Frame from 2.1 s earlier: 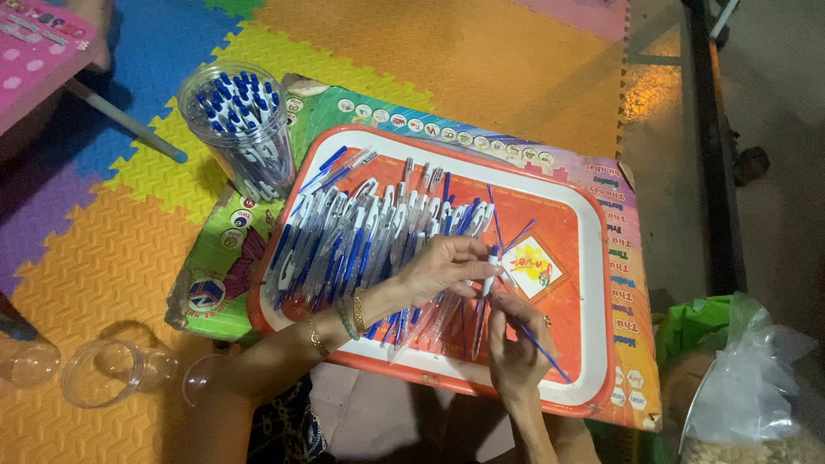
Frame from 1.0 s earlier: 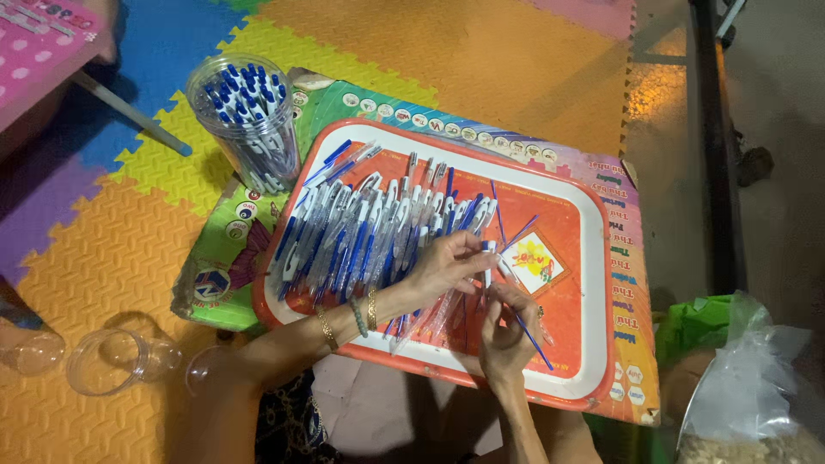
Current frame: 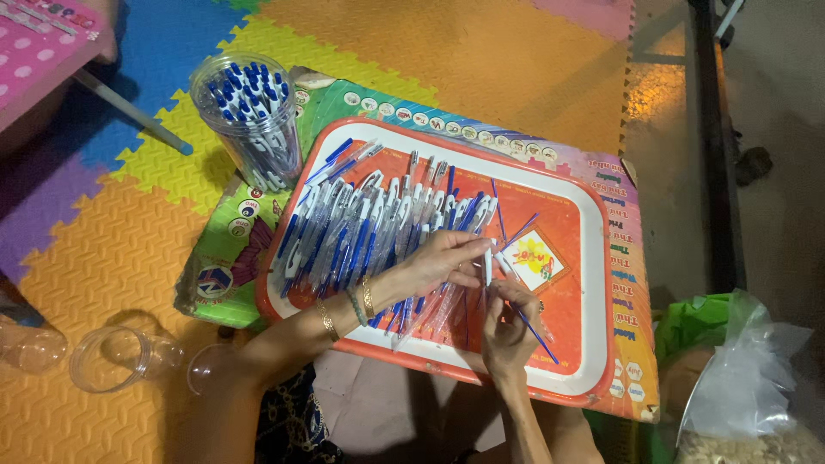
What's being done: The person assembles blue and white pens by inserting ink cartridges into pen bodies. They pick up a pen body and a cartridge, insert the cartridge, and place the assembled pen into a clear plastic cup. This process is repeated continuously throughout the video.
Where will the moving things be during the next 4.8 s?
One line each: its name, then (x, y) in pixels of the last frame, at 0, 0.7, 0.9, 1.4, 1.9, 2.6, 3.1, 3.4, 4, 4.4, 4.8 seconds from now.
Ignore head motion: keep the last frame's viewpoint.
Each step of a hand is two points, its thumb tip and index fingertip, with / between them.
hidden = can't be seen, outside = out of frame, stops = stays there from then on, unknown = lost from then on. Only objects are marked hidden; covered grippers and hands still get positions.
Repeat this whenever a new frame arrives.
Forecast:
blue ink cartridge: (538, 335) (529, 327) (525, 331) (553, 328) (549, 331) (551, 320) (553, 337) (544, 349) (529, 357) (528, 356) (543, 337)
left hand: (495, 242)/(497, 250) (485, 239)/(491, 242) (486, 242)/(494, 245) (491, 243)/(500, 243) (494, 247)/(507, 247) (493, 246)/(505, 244) (492, 245)/(504, 242) (493, 247)/(505, 244) (497, 250)/(503, 250) (494, 242)/(497, 241) (461, 200)/(462, 200)
right hand: (499, 291)/(503, 291) (495, 289)/(494, 289) (492, 290)/(493, 290) (507, 294)/(508, 292) (501, 300)/(512, 298) (514, 296)/(520, 296) (510, 302)/(518, 302) (504, 302)/(511, 303) (498, 304)/(502, 304) (494, 295)/(498, 297) (502, 310)/(503, 308)

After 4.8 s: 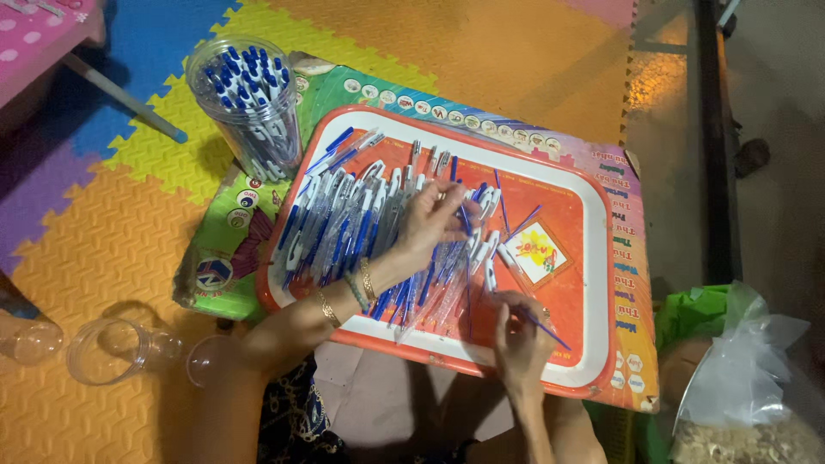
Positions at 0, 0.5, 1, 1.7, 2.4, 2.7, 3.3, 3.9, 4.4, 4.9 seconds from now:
blue ink cartridge: (545, 329) (532, 279) (558, 277) (612, 282) (595, 298) (575, 297) (574, 289) (515, 221) (583, 243) (520, 229)
clear pen body with white top: (520, 277) (514, 291) (512, 286) (529, 290) (540, 281) (535, 272) hidden hidden hidden hidden
left hand: (464, 190)/(464, 191) (482, 285)/(494, 280) (471, 281)/(470, 289) (480, 275)/(481, 289) (517, 249)/(510, 253) (520, 243)/(514, 246) (519, 367)/(531, 355) (505, 328)/(509, 304) (528, 347)/(525, 351) (435, 279)/(432, 280)
right hand: (504, 302)/(505, 300) (528, 304)/(529, 308) (551, 312)/(545, 309) (561, 295)/(565, 296) (550, 280)/(554, 284) (533, 282)/(526, 283) (534, 261)/(512, 263) (499, 206)/(487, 202) (561, 222)/(550, 215) (494, 212)/(485, 202)

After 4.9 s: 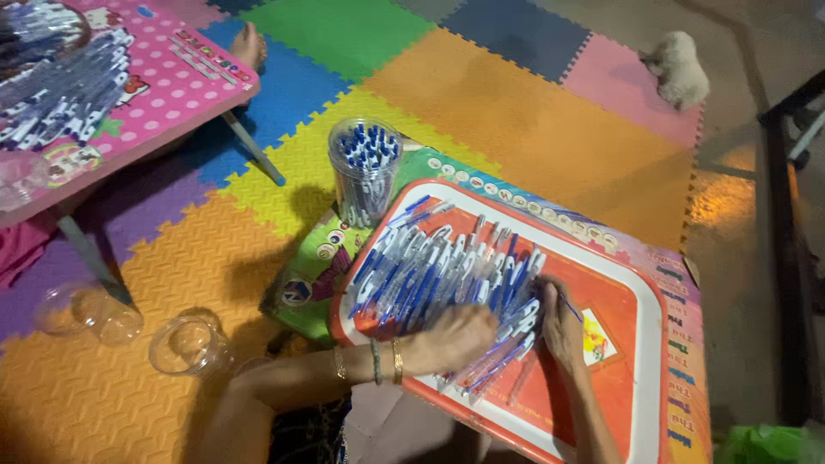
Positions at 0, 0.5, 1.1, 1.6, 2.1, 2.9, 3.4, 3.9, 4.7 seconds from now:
blue ink cartridge: (571, 307) (605, 310) (604, 307) (593, 310) (581, 307) (596, 312) (608, 315) (564, 321) (610, 311)
small bunch of blue and white pens: hidden hidden hidden hidden hidden hidden (524, 299) (523, 281) (528, 287)
left hand: (483, 338)/(480, 338) (356, 132)/(368, 147) (393, 156)/(390, 148) (398, 150)/(396, 145) (398, 151)/(398, 148) (462, 130)/(468, 111) (531, 249)/(536, 248) (528, 255)/(535, 247) (529, 277)/(548, 265)
right hand: (548, 286)/(540, 276) (583, 289)/(568, 284) (579, 289)/(562, 286) (571, 289)/(554, 292) (559, 289)/(552, 287) (554, 287)/(545, 289) (566, 295)/(548, 289) (522, 303)/(519, 296) (561, 296)/(558, 291)

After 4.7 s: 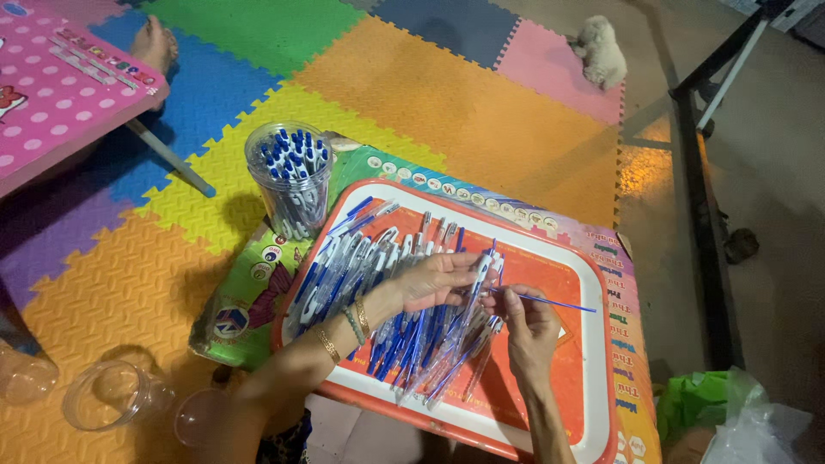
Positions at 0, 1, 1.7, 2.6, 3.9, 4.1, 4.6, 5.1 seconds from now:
blue ink cartridge: (554, 303) (547, 308) (533, 321) (531, 327) (547, 312) (543, 323) (530, 331) (543, 331)
small bunch of blue and white pens: (477, 286) (480, 287) (480, 287) (479, 290) (484, 298) (483, 303) (479, 302) (486, 305)
left hand: (476, 277)/(494, 261) (480, 282)/(490, 266) (485, 287)/(492, 267) (485, 262)/(484, 264) (479, 254)/(482, 258) (479, 262)/(479, 264) (475, 265)/(469, 268) (479, 268)/(478, 276)
right hand: (508, 293)/(505, 288) (493, 298)/(500, 291) (490, 302)/(494, 298) (482, 306)/(483, 301) (496, 314)/(502, 312) (500, 315)/(503, 315) (491, 323)/(499, 317) (499, 325)/(503, 323)

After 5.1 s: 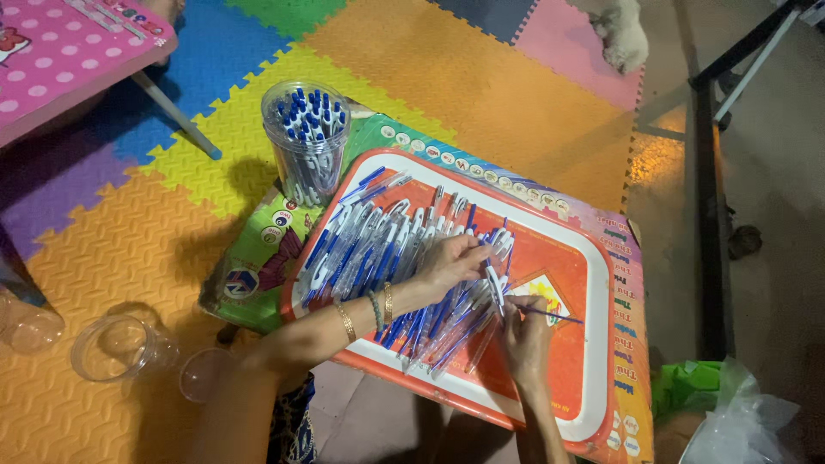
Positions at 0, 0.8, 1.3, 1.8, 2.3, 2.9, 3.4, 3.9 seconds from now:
left hand: (491, 248)/(490, 256) (492, 254)/(489, 248) (496, 316)/(503, 306) (494, 318)/(494, 332) (492, 299)/(489, 317) (485, 291)/(496, 304) (482, 268)/(492, 280) (488, 276)/(508, 292)
right hand: (506, 307)/(510, 305) (541, 340)/(536, 335) (560, 320)/(551, 322) (579, 348)/(584, 348) (619, 365)/(615, 369) (515, 341)/(513, 331) (509, 349)/(518, 359) (498, 329)/(498, 328)

